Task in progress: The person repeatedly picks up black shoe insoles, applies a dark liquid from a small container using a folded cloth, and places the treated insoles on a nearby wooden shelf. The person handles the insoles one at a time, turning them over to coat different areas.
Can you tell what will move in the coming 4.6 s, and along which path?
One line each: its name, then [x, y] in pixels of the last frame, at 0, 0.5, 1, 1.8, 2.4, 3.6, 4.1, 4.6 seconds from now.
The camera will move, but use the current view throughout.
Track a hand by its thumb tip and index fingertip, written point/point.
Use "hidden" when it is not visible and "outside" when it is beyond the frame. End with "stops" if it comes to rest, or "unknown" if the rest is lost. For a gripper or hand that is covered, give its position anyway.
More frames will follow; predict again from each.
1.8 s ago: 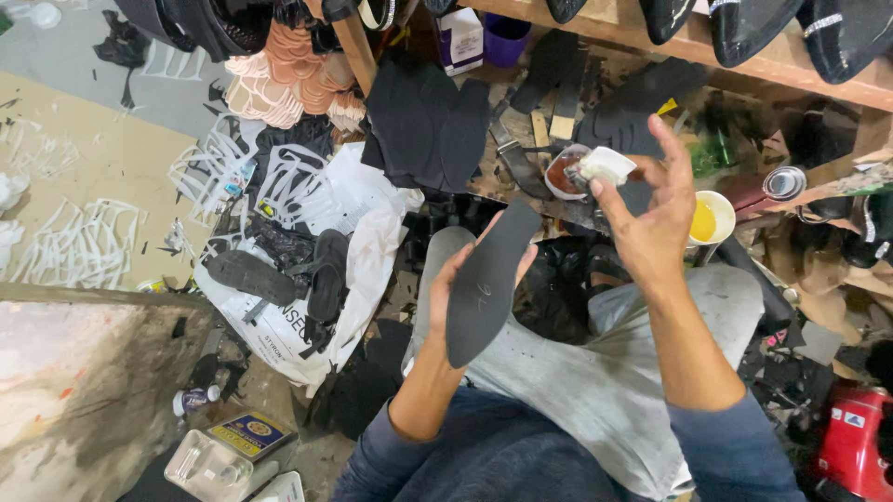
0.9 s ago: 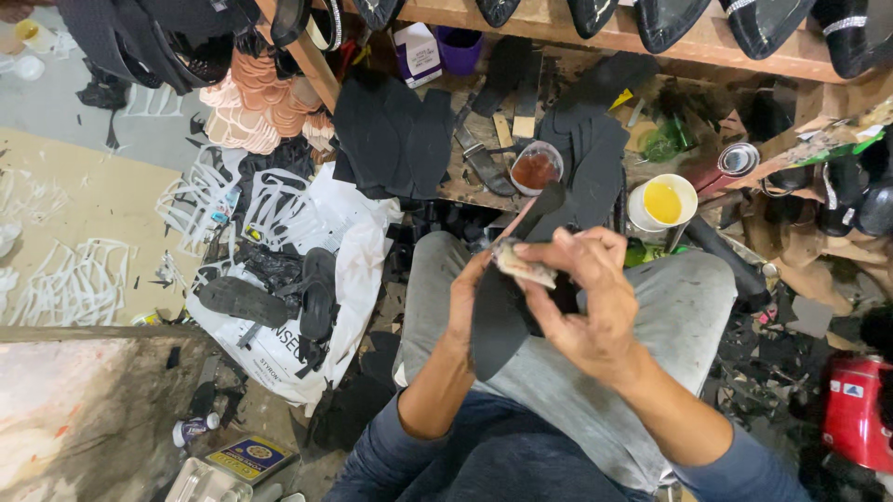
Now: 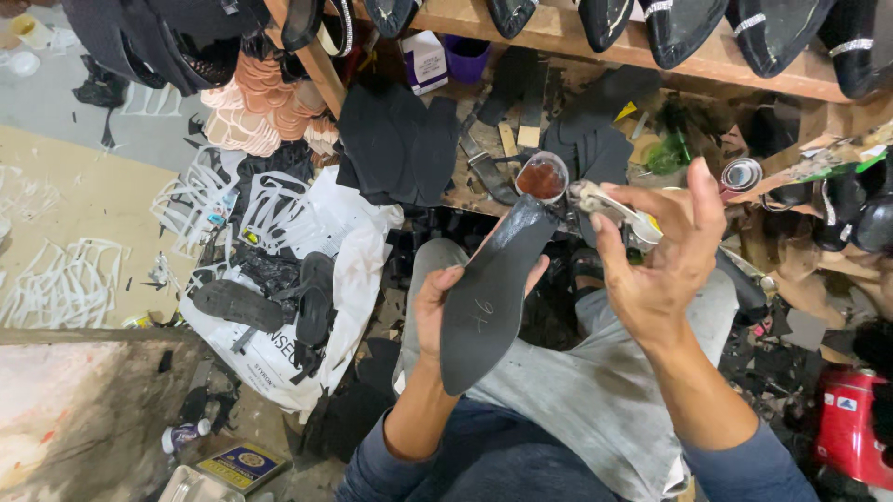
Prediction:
folded white cloth: [603, 204] [525, 285] [543, 172] [530, 229] [506, 278] [534, 316] [503, 338] [509, 303]
black insole marked with a number: [493, 294] [486, 289] [448, 312] [507, 269] [515, 258] [487, 228] [505, 235] [505, 259]
left hand: [452, 272]/[514, 225] [449, 261]/[508, 214] [431, 293]/[456, 267] [489, 242]/[514, 203] [489, 243]/[519, 202] [442, 225]/[474, 166] [465, 235]/[510, 174] [471, 244]/[510, 200]
right hand: [591, 219]/[686, 168] [535, 298]/[569, 252] [547, 182]/[570, 121] [526, 247]/[595, 174] [506, 293]/[554, 229] [527, 346]/[561, 328] [519, 331]/[545, 289] [510, 321]/[543, 268]

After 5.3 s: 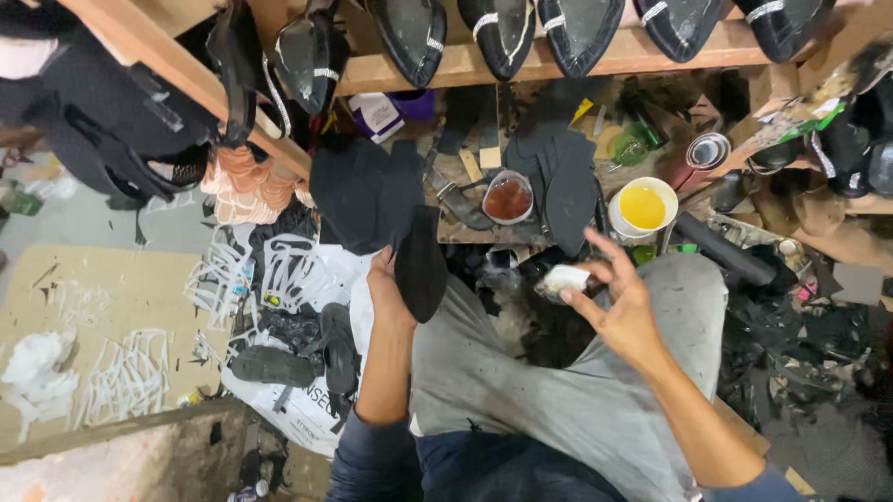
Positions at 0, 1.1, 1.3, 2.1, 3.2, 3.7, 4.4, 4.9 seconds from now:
folded white cloth: [564, 280] [575, 289] [573, 289] [566, 292] [576, 294] [573, 292] [565, 297] [561, 296]
black insole marked with a number: [420, 261] hidden hidden hidden hidden hidden [500, 117] [500, 117]
stack of black insoles: [553, 112] [553, 112] [551, 125] [545, 121] [537, 118] [442, 177] [437, 205] [438, 205]
left hand: [387, 249]/[417, 234] [573, 111]/[550, 84] [569, 87]/[563, 59] [564, 112]/[536, 98] [568, 41]/[547, 17] [447, 152]/[429, 149] [440, 203]/[410, 183] [575, 214]/[568, 199]
right hand: [561, 296]/[586, 233] [572, 303]/[587, 251] [572, 303]/[587, 253] [563, 305]/[580, 254] [575, 307]/[588, 258] [569, 307]/[581, 260] [565, 309]/[577, 263] [561, 311]/[570, 267]

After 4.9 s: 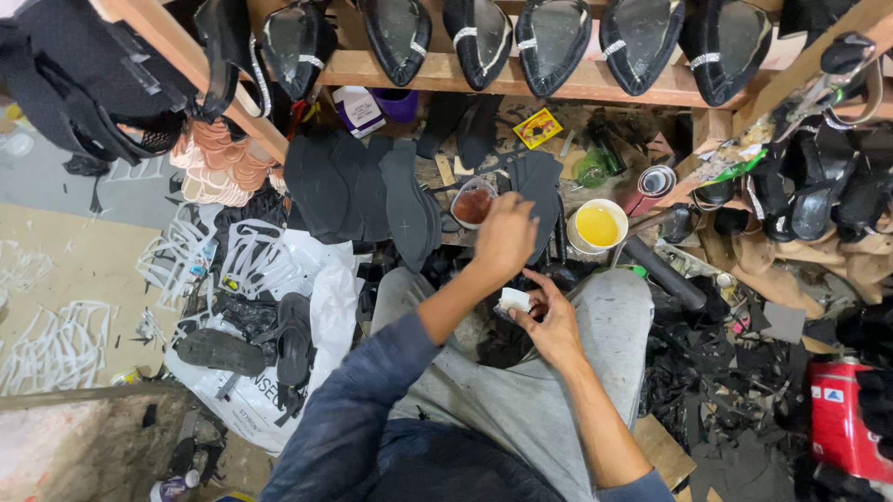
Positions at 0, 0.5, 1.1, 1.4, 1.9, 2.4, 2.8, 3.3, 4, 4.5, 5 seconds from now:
folded white cloth: [513, 300] [519, 306] [480, 201] [464, 201] [458, 207] [467, 203] [469, 209] [439, 226] [427, 252] [433, 242] [445, 243]
black insole marked with a cross: [537, 202] [530, 208] [361, 353] [337, 365] [364, 350] [390, 329] [391, 318] [401, 313] [402, 331] [384, 336] [378, 330]
left hand: [534, 223]/[528, 209] [542, 195]/[534, 165] [334, 330]/[361, 293] [306, 345]/[337, 313] [339, 321]/[368, 290] [366, 304]/[387, 275] [371, 294]/[390, 266] [379, 294]/[402, 265] [376, 309]/[408, 266] [353, 320]/[401, 269] [341, 310]/[389, 263]
right hand: [512, 314]/[525, 273] [519, 318]/[532, 276] [486, 209]/[496, 157] [472, 211]/[462, 163] [465, 213]/[460, 168] [469, 214]/[479, 169] [472, 217]/[481, 174] [438, 242]/[466, 193] [431, 259]/[452, 205] [437, 246]/[466, 191] [444, 253]/[478, 199]

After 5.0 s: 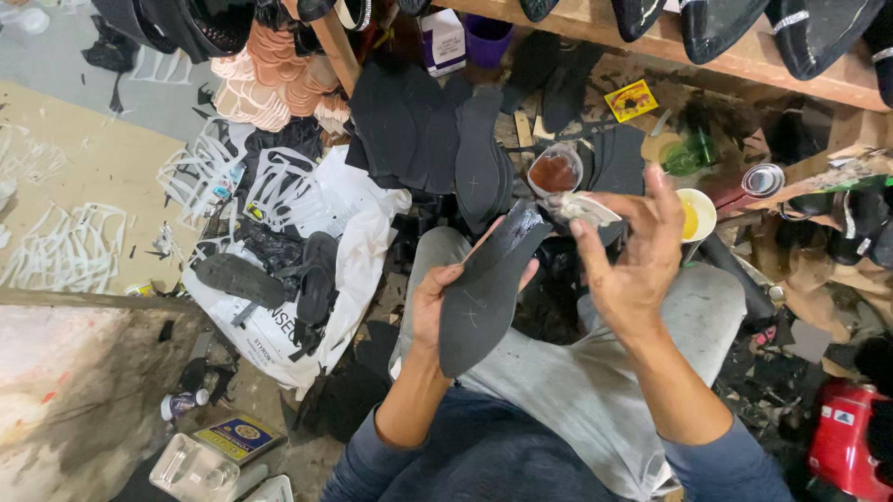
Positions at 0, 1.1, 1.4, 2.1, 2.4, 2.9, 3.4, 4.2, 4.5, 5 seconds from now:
folded white cloth: [583, 211] [536, 253] [511, 265] [488, 322] [512, 300] [530, 270] [532, 237] [500, 309] [553, 266] [608, 284]
black insole marked with a cross: [487, 291] [493, 258] [505, 273] [488, 251] [463, 211] [476, 218] [514, 247] [487, 239] [507, 239] [529, 177]
left hand: [455, 265]/[506, 221] [443, 218]/[506, 190] [442, 222]/[526, 203] [429, 218]/[485, 189] [433, 222]/[465, 182] [476, 248]/[490, 199] [481, 256]/[499, 225] [460, 259]/[481, 227] [477, 256]/[495, 232] [517, 180]/[534, 155]
right hand: [574, 221]/[646, 167] [534, 263]/[606, 210] [513, 275]/[561, 229] [496, 336]/[520, 301] [514, 311]/[565, 283] [532, 275]/[601, 222] [533, 253]/[579, 212] [505, 313]/[523, 268] [550, 274]/[600, 229] [600, 296]/[662, 254]

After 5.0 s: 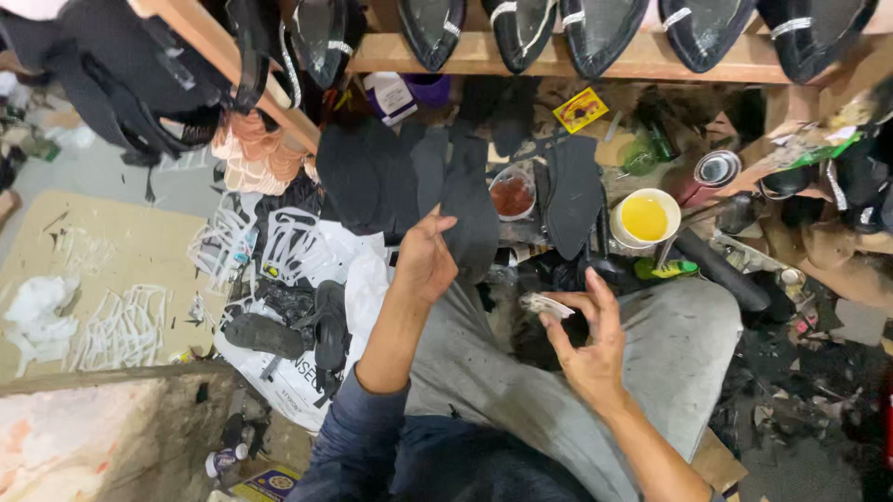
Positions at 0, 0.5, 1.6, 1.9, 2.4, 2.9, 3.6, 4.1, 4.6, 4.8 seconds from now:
folded white cloth: [547, 305] [577, 288] [557, 269] [511, 188] [501, 185] [443, 251] [408, 352] [450, 320] [460, 304] [432, 355]
black insole marked with a cross: [469, 209] [550, 118] [538, 108] stops
black insole marked with a cross: [573, 195] [573, 195] [475, 257] [401, 313] [384, 315] [431, 278] [442, 270] [433, 270] [429, 299] [415, 309]
left hand: [449, 216]/[464, 189] [547, 104]/[546, 89] [445, 255]/[457, 223] [367, 314]/[378, 290] [359, 299]/[381, 264] [417, 256]/[429, 218] [418, 255]/[437, 213] [394, 262]/[424, 208] [387, 301]/[430, 232] [375, 311]/[426, 244]
right hand: [545, 317]/[592, 269] [571, 299]/[612, 256] [553, 280]/[587, 238] [516, 195]/[533, 141] [507, 199]/[506, 144] [446, 264]/[473, 193] [427, 354]/[414, 307] [461, 329]/[483, 287] [473, 309]/[493, 268] [454, 347]/[451, 320]

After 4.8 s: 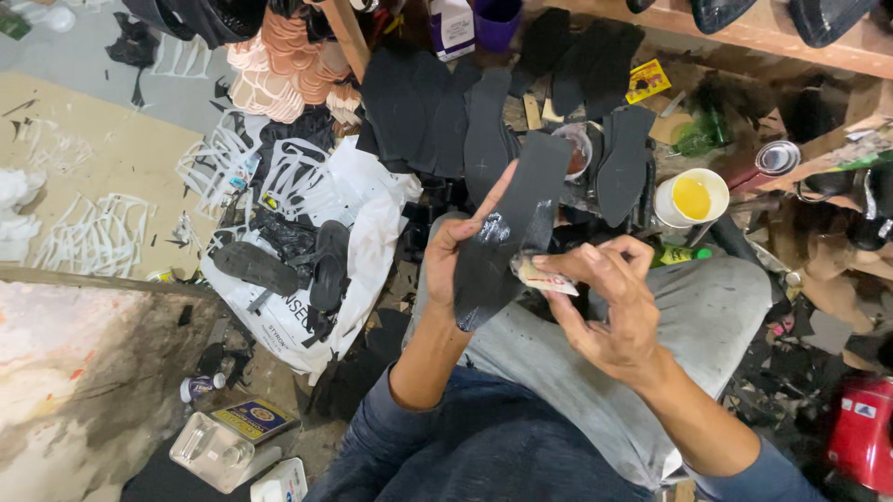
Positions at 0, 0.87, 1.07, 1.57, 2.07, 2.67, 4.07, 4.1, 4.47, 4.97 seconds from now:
folded white cloth: [544, 275] [634, 206] [614, 212] [620, 186] [571, 230] [611, 170] [618, 276] [620, 276] [616, 280] [645, 278]
black insole marked with a cross: [508, 234] [522, 276] [526, 276] [532, 279] [526, 277] [530, 274] [583, 62] stops
black insole: [624, 165] [624, 165] [624, 165] [624, 165] [624, 165] [624, 165] [624, 165] [624, 165] [629, 158] [586, 204]
left hand: [472, 229]/[527, 170] [487, 257]/[555, 209] [495, 270]/[558, 218] [500, 275]/[564, 223] [496, 266]/[554, 207] [492, 283]/[554, 220] [549, 45]/[528, 23] [574, 69]/[560, 46] [633, 189]/[620, 156] [576, 204]/[594, 170]
right hand: [552, 275]/[596, 234] [622, 215]/[714, 153] [610, 222]/[692, 167] [617, 202]/[697, 137] [567, 245]/[619, 204] [604, 187]/[678, 119] [613, 287]/[663, 248] [614, 285]/[665, 247] [609, 289]/[652, 249] [634, 287]/[688, 259]

